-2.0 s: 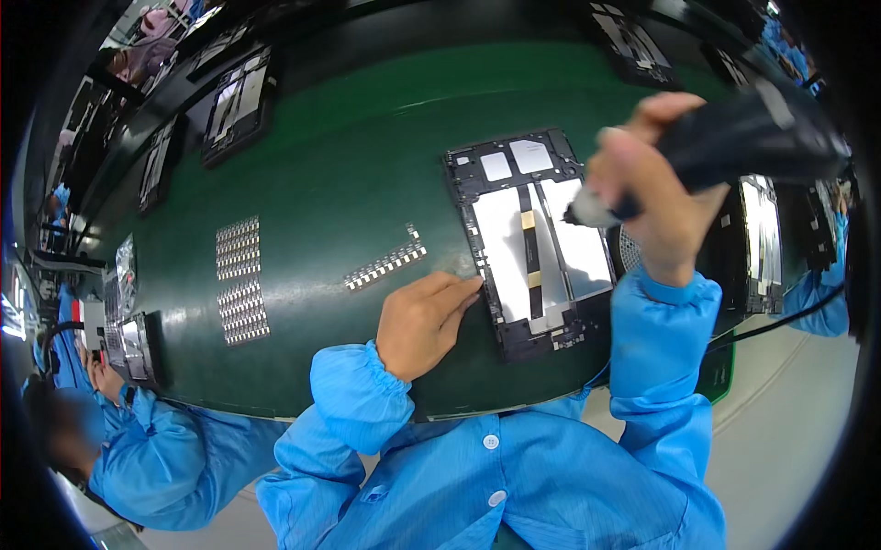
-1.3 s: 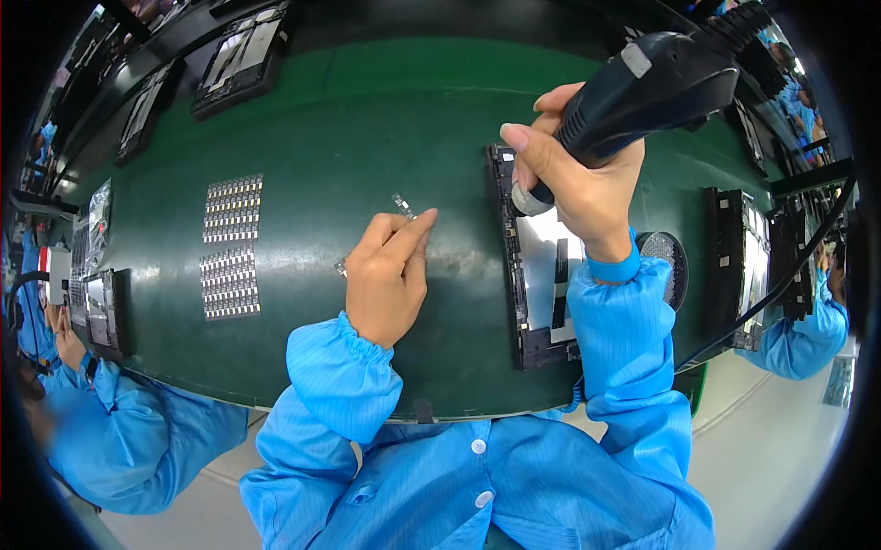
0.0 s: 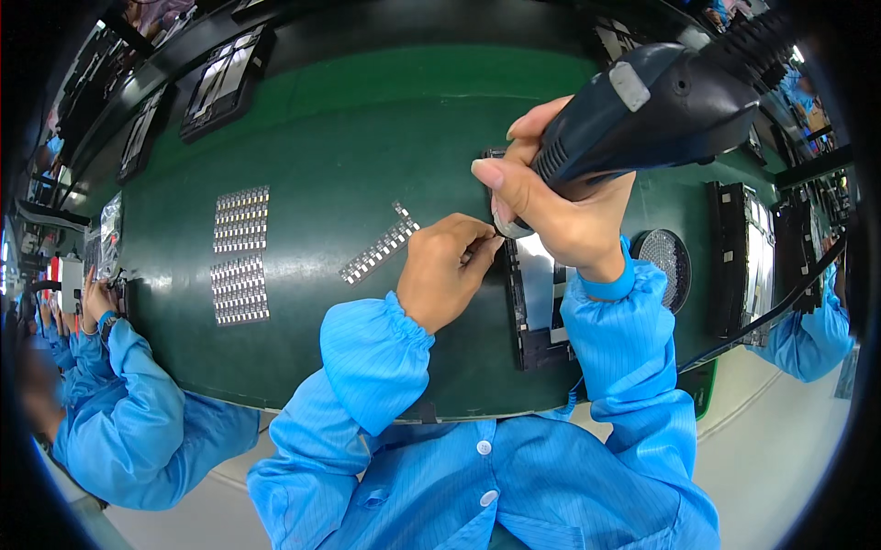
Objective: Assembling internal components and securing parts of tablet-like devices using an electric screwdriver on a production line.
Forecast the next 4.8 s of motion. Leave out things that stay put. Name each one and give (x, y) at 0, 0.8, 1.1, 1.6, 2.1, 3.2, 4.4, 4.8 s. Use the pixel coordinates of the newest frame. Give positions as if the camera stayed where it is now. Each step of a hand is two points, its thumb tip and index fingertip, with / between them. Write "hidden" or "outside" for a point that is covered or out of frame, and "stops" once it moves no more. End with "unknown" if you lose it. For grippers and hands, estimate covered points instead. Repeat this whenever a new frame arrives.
black electric screwdriver: (633, 117) (643, 116) (616, 104) (600, 111) (582, 100) (629, 249) (778, 235) (766, 236)
black tablet chassis with silver panels: (548, 268) (548, 268) (548, 268) (548, 268) (547, 262) (573, 49) (415, 41) (415, 41)
black tablet chassis with silver panels: hidden hidden hidden hidden hidden outside (562, 256) (565, 244)
left hand: (496, 244)/(492, 234) (487, 246)/(485, 229) (458, 251)/(481, 234) (477, 284)/(492, 266) (555, 367)/(565, 334) (570, 123)/(560, 75) (512, 383)/(517, 318) (533, 368)/(548, 328)
right hand: (481, 171)/(512, 131) (491, 167)/(524, 126) (497, 144)/(519, 121) (479, 162)/(503, 129) (472, 155)/(497, 129) (584, 307)/(579, 249) (734, 211)/(743, 209) (720, 215)/(731, 211)

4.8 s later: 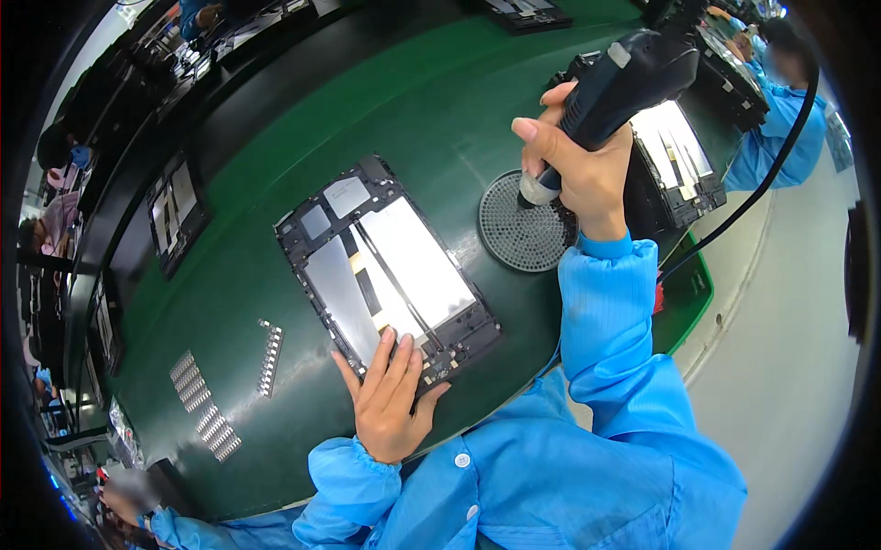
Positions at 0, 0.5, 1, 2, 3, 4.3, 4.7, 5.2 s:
black electric screwdriver: (613, 96) (639, 75) (631, 86) hidden (599, 69) (563, 97) (573, 134) (289, 160)
round perforated screw tray: (527, 221) (527, 221) (531, 167) (491, 112) (512, 240) stops
left hand: (441, 393)/(422, 358) (462, 366)/(414, 280) (553, 206)/(519, 112) (526, 129)/(460, 58) (475, 235)/(450, 241) (311, 312)/(300, 290) (306, 344)/(297, 333) (309, 302)/(310, 299)
right hand: (520, 125)/(540, 105) (576, 86)/(594, 74) (569, 98)/(588, 79) unknown

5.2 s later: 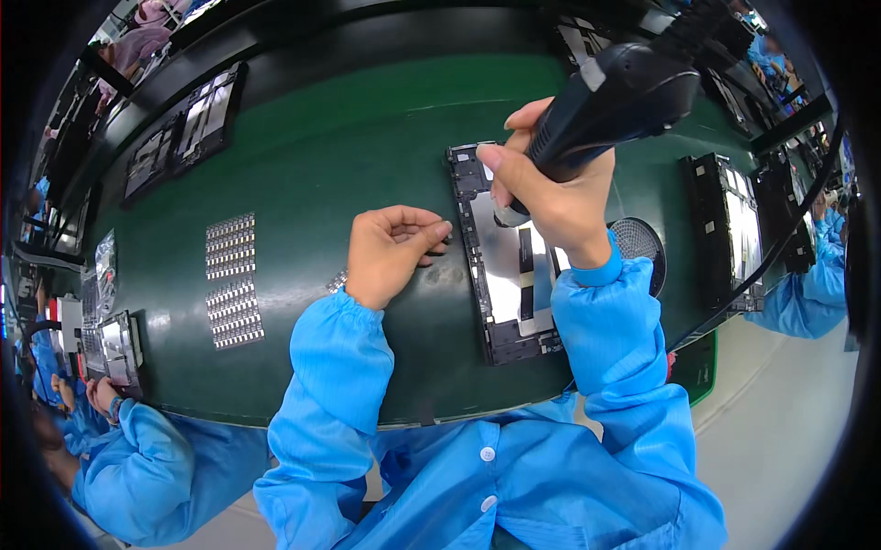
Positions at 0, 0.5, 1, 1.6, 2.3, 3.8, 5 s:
black electric screwdriver: (606, 107) (655, 129) (741, 197) (728, 188) (733, 192) (555, 202) (758, 221)
left hand: (446, 225)/(443, 223) (468, 225)/(464, 222) (453, 224)/(422, 171) (462, 243)/(444, 163) (463, 245)/(444, 166) (462, 221)/(449, 174) (595, 242)/(597, 238)
right hand: (482, 156)/(507, 121) (536, 148)/(557, 116) (680, 184)/(699, 163) (666, 177)/(680, 171) (670, 177)/(686, 169) (446, 246)/(461, 190) (702, 198)/(721, 186)

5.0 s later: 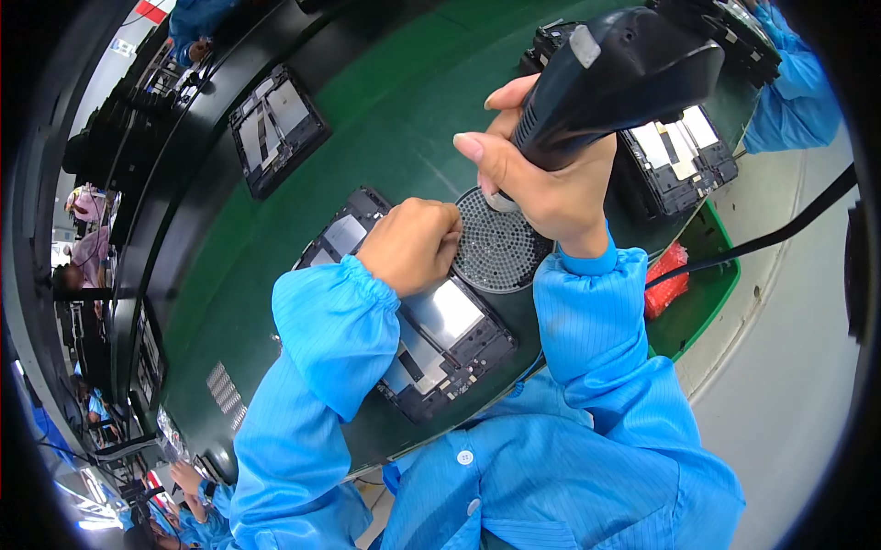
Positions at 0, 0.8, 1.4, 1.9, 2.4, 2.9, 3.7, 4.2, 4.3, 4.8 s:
black electric screwdriver: (599, 89) (586, 91) (505, 87) (493, 97) (273, 234) (219, 262) (246, 263) (322, 256) (319, 279) (354, 260)
black tablet chassis with silver panels: (413, 309) (413, 309) (413, 309) (413, 309) (413, 309) (413, 309) (413, 309) (322, 199) (286, 159) (237, 160)
black tablet chassis with silver panels: (278, 128) (278, 128) (278, 128) (278, 128) (278, 128) (278, 128) (278, 128) (278, 128) (278, 128) (202, 216)
left hand: (444, 243)/(447, 236) (449, 233)/(451, 229) (469, 330)/(468, 319) (363, 334)/(356, 326) (331, 316)/(342, 315) (340, 319)/(349, 314) (369, 362)/(354, 349) (362, 287)/(342, 254) (324, 220)/(303, 193) (219, 289)/(207, 238)
right hand: (464, 146)/(489, 101) (463, 144)/(483, 101) (414, 163)/(430, 127) (409, 175)/(424, 141) (263, 304)/(255, 251) (236, 325)/(228, 294) (257, 330)/(241, 307) (295, 353)/(300, 269) (302, 346)/(303, 268) (333, 308)/(324, 255)

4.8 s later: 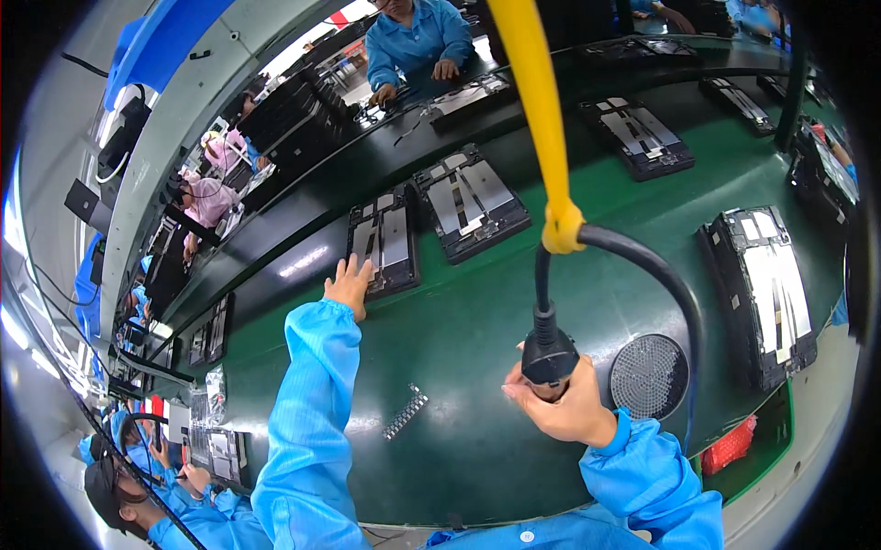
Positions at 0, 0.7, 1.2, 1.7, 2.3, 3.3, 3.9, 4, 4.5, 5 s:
black electric screwdriver: (548, 360) (512, 338) (738, 284) (722, 271) (711, 275) (698, 318) (685, 330) stops
black tablet chassis with silver panels: (383, 245) (317, 257) (502, 399) (527, 402) (540, 404) (529, 415) stops
narrow strip of metal clips: (406, 414) (406, 414) (406, 414) (406, 414) (406, 414) (422, 396) (409, 400) (407, 401) (394, 404) (394, 404)
left hand: (357, 312)/(368, 262) (274, 289)/(268, 270) (478, 490)/(480, 461) (469, 415)/(479, 379) (490, 421)/(509, 391) (437, 382)/(424, 369) (424, 384)/(422, 375) (424, 382)/(423, 375) (478, 400)/(479, 393) (486, 394)/(459, 342)
right hand: (511, 391)/(523, 346) (487, 386)/(518, 346) (655, 301)/(674, 285) (649, 293)/(671, 274) (651, 289)/(672, 269) (638, 319)/(660, 286) (632, 326)/(659, 288) (629, 329)/(657, 290) (618, 339)/(646, 304) (610, 338)/(641, 303)

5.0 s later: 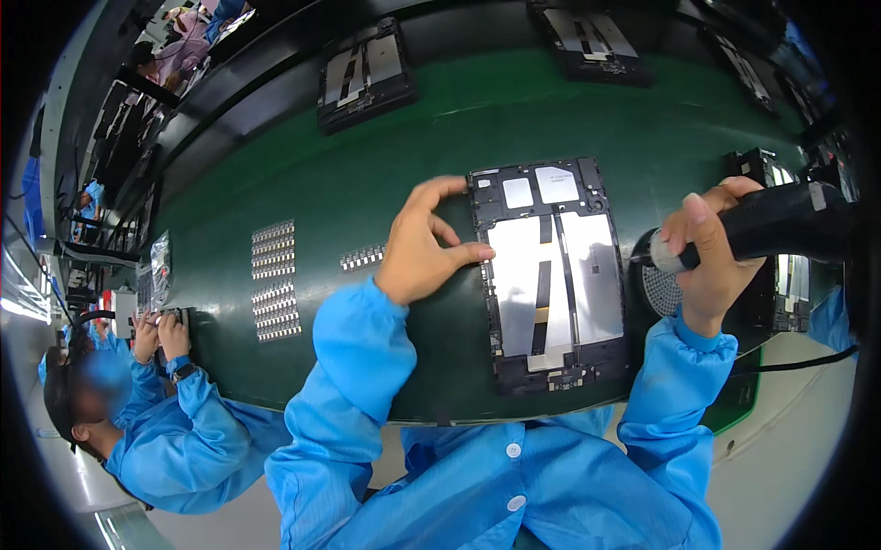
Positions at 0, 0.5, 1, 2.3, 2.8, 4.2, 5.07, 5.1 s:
black electric screwdriver: (768, 224) (648, 154) (637, 143) (803, 215) (776, 190) (637, 182) (637, 170) (655, 174)
left hand: (489, 253)/(462, 183) (525, 253)/(520, 172) (518, 242)/(525, 173) (473, 259)/(475, 187) (488, 261)/(490, 191) (530, 249)/(523, 191) (522, 246)/(510, 194) (518, 243)/(505, 195)
right hand: (692, 199)/(724, 174) (506, 209)/(535, 160) (507, 196)/(532, 148) (731, 190)/(749, 183) (703, 184)/(726, 171) (507, 219)/(538, 167) (501, 223)/(534, 165) (507, 215)/(540, 157)

